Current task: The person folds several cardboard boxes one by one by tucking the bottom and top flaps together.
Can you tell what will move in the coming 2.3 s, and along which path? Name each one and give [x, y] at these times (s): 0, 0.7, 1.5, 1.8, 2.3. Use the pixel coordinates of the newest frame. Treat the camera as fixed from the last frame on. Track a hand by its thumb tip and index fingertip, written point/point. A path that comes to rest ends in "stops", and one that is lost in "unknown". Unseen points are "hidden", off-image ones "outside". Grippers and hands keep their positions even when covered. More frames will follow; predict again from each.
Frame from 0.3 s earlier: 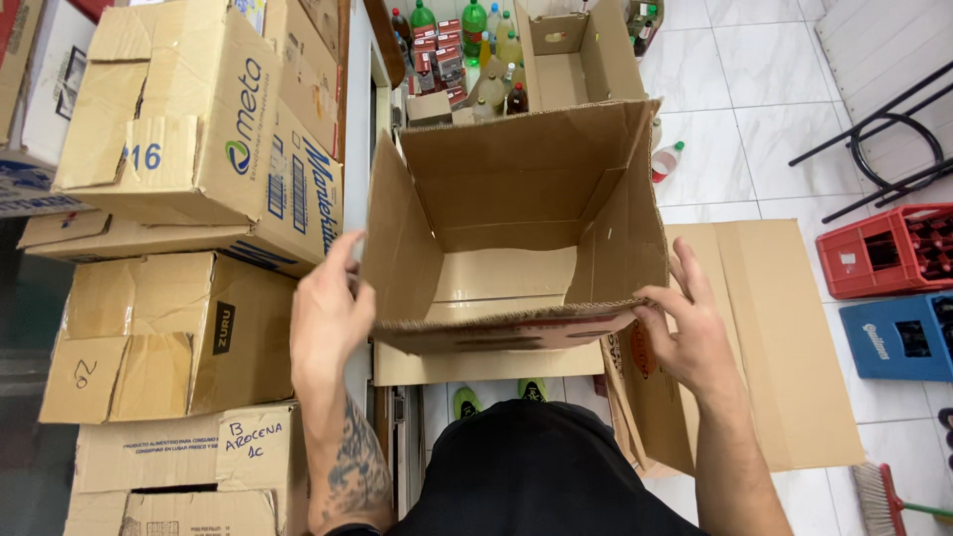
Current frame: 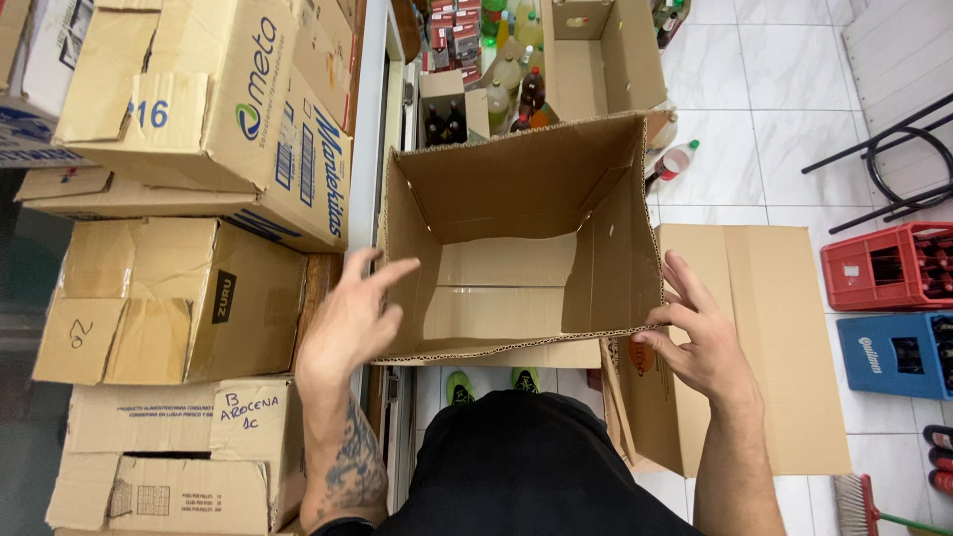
left hand: [392, 319]/[422, 269] [367, 191]/[396, 151] [370, 192]/[407, 152] [383, 187]/[409, 150] [472, 182]/[438, 164]
right hand: [634, 333]/[646, 323] [647, 343]/[650, 361] [634, 302]/[610, 298] [601, 288]/[623, 257] [547, 248]/[592, 204]

